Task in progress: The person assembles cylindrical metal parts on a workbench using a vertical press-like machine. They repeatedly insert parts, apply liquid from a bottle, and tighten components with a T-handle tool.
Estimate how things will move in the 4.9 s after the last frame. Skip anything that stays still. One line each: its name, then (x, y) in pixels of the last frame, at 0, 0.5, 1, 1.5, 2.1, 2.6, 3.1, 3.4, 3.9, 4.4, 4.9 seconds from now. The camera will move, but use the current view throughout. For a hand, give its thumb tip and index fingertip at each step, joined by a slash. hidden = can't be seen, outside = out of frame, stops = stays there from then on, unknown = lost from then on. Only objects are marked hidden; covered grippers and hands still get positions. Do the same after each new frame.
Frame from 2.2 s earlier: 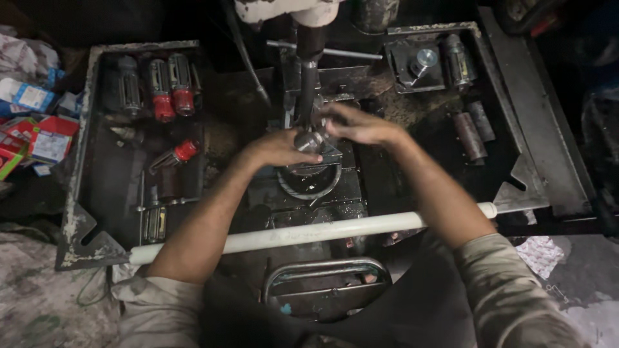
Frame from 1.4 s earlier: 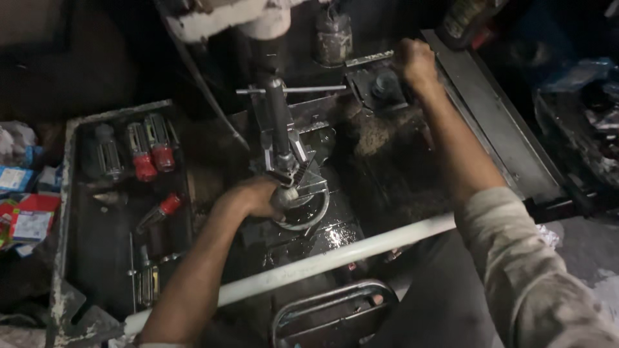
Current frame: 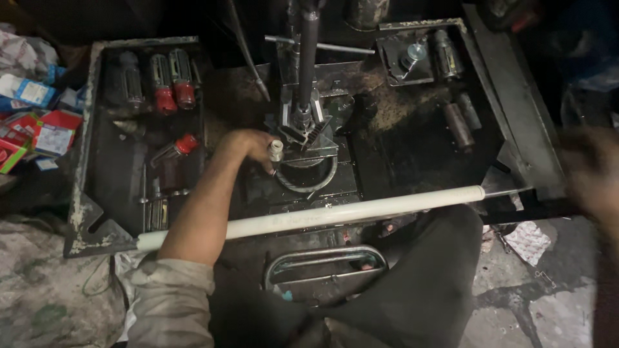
small dark squeeze bottle: (274, 153) (265, 153) (261, 141) (260, 139) (264, 142) (296, 130) (336, 135) (346, 138) stops
large translucent green bottle: hidden hidden hidden (338, 135) (339, 133) (344, 121) (350, 80) (354, 70) (357, 64) (361, 60) (365, 55)
left hand: (269, 175)/(280, 153) (263, 168)/(269, 151) (257, 165)/(264, 148) (259, 165)/(265, 148) (264, 166)/(268, 148) (303, 155)/(306, 124) (345, 149)/(335, 113) (356, 150)/(343, 117) stops

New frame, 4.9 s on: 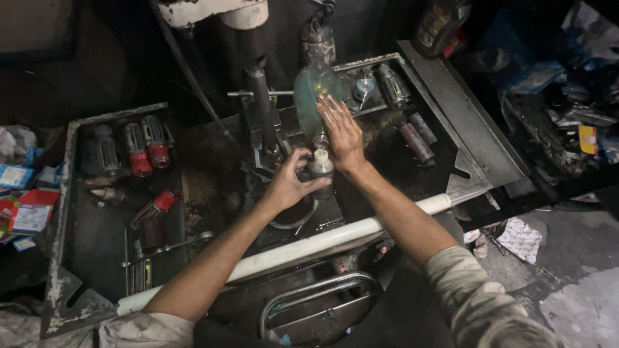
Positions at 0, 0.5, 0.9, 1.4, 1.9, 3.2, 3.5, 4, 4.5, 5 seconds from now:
small dark squeeze bottle: (320, 170) (323, 172) (323, 175) (325, 177) (326, 179) (327, 184) stops
large translucent green bottle: (317, 98) (321, 95) (324, 92) (327, 93) (328, 92) stops
left hand: (329, 183)/(312, 152) (329, 185)/(317, 156) (329, 191)/(317, 159) (331, 192)/(319, 160) (332, 195)/(320, 162) (333, 198)/(321, 165) stops
right hand: (322, 132)/(321, 104) (332, 128)/(326, 101) (328, 126)/(328, 98) (328, 125)/(330, 100) (332, 123)/(331, 99) (326, 123)/(334, 99) (328, 121)/(335, 100) (326, 122)/(337, 100) (320, 127)/(336, 102) (319, 127)/(337, 103)

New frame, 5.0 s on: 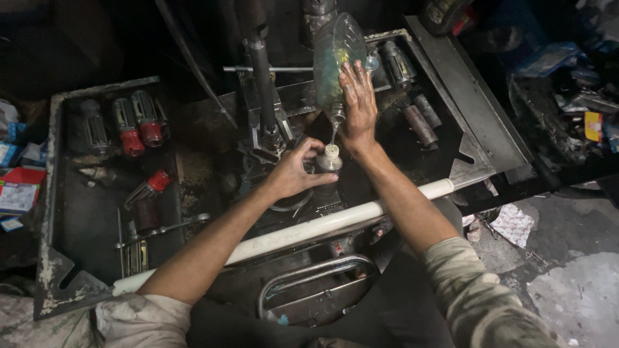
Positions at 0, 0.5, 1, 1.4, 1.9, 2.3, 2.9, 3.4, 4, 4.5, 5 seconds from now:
small dark squeeze bottle: (329, 165) (273, 132) (257, 133) (255, 132) (250, 131) (258, 130) (268, 130) (286, 137) (293, 148) (294, 146) (294, 137)
bottle cap with thin nozzle: hidden hidden hidden hidden hidden hidden hidden (288, 130) (299, 139) (293, 140) (297, 120)
large translucent green bottle: (339, 61) (327, 110) (337, 141) hidden hidden hidden (327, 162) stops
left hand: (335, 181)/(324, 147) (286, 148)/(269, 117) (267, 146)/(253, 116) (264, 146)/(249, 110) (262, 144)/(247, 116) (271, 148)/(261, 119) (280, 145)/(260, 107) (297, 153)/(277, 111) (303, 163)/(288, 111) (303, 163)/(286, 110) (306, 149)/(306, 123)
right hand: (322, 104)/(343, 75) (321, 118)/(344, 77) (324, 138)/(327, 111) (332, 138)/(332, 124) (333, 135)/(335, 122) (362, 43)/(374, 33) (339, 66)/(348, 57) (296, 132)/(287, 126) (311, 137)/(290, 129) (313, 132)/(288, 142) (311, 125)/(292, 119)

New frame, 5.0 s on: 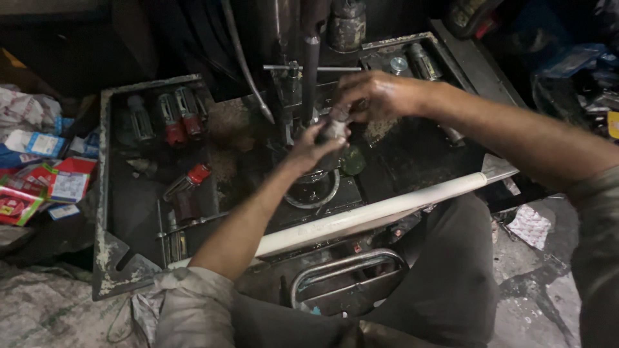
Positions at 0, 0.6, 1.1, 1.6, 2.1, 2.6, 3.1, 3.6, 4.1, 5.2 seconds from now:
small dark squeeze bottle: (332, 133) (328, 135) (328, 136) (327, 135) (332, 138) (331, 139) (279, 116) (223, 154) (172, 189) (172, 189)
bottle cap with thin nozzle: (339, 116) (335, 127) (337, 130) (336, 129) hidden hidden hidden hidden (158, 187) (158, 187)
left hand: (345, 145)/(342, 121) (349, 149)/(328, 103) (347, 150)/(323, 95) (343, 151)/(323, 95) (348, 157)/(329, 96) (345, 159)/(328, 95) (283, 107)/(283, 115) (190, 174)/(172, 165) (318, 157)/(311, 128) (302, 158)/(293, 141)
right hand: (353, 122)/(336, 115) (363, 97)/(333, 120) (333, 115)/(360, 133) (334, 121)/(349, 133) (340, 134)/(339, 122) (336, 131)/(352, 128) (333, 100)/(332, 102) (334, 145)/(333, 141) (332, 143)/(325, 137) (291, 148)/(283, 126)

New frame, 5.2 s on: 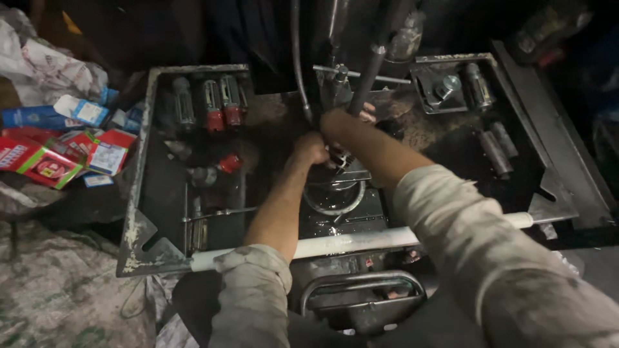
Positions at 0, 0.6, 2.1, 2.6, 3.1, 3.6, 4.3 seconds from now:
long steel shaft: (368, 82) (369, 82) (470, 132) (469, 144) hidden hidden hidden
cylindrical metal honing head: (336, 155) (340, 147) (346, 140) (348, 137) (328, 92) (148, 156) (176, 204)
left hand: (333, 163)/(326, 145) (335, 168)/(336, 136) (352, 145)/(338, 127) (355, 141)/(339, 125) (339, 98)/(318, 94) (164, 129)/(135, 143) (193, 199)/(165, 202)
right hand: (324, 152)/(319, 128) (344, 96)/(356, 85) (433, 121)/(437, 135) (438, 133)/(443, 147) (381, 144)/(389, 138) (357, 141)/(357, 130) (206, 181)/(186, 160)

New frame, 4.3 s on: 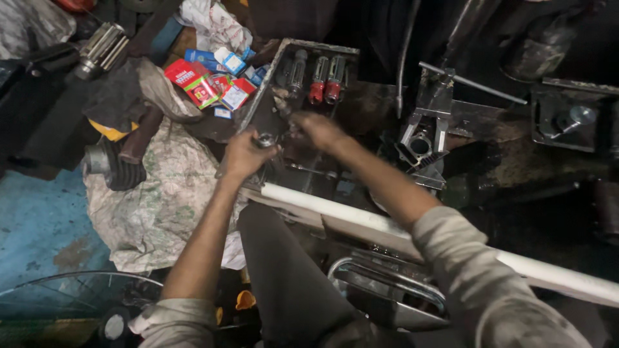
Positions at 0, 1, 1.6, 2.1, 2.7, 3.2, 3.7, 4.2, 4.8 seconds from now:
small dark squeeze bottle: (297, 138) (417, 129) (418, 96) (386, 99) (379, 93) (382, 92) (372, 89) (362, 89) (372, 95)
bottle cap with thin nozzle: hidden (441, 122) (457, 103) (401, 123) (395, 115) (399, 112) (395, 111) (395, 108) (404, 104)
cylindrical metal honing head: (266, 141) hidden hidden (306, 178) stops
shiny metal cylinder with stem: (576, 117) (576, 117) (576, 117) (576, 117) (576, 117) (576, 117) (576, 117) (575, 105) (455, 123)
left hand: (278, 148)/(258, 143) (306, 176)/(320, 178) (393, 95)/(403, 92) (370, 76)/(388, 73) (364, 72)/(380, 67) (367, 70)/(383, 67) (350, 70)/(371, 63) (331, 75)/(354, 66) (343, 78)/(368, 69)
right hand: (292, 137)/(284, 115) (430, 129)/(437, 111) (454, 104)/(461, 99) (411, 134)/(416, 128) (411, 162)/(416, 150) (411, 164)/(416, 153) (429, 138)/(436, 139) (543, 110)/(593, 84) (438, 127)/(449, 115)

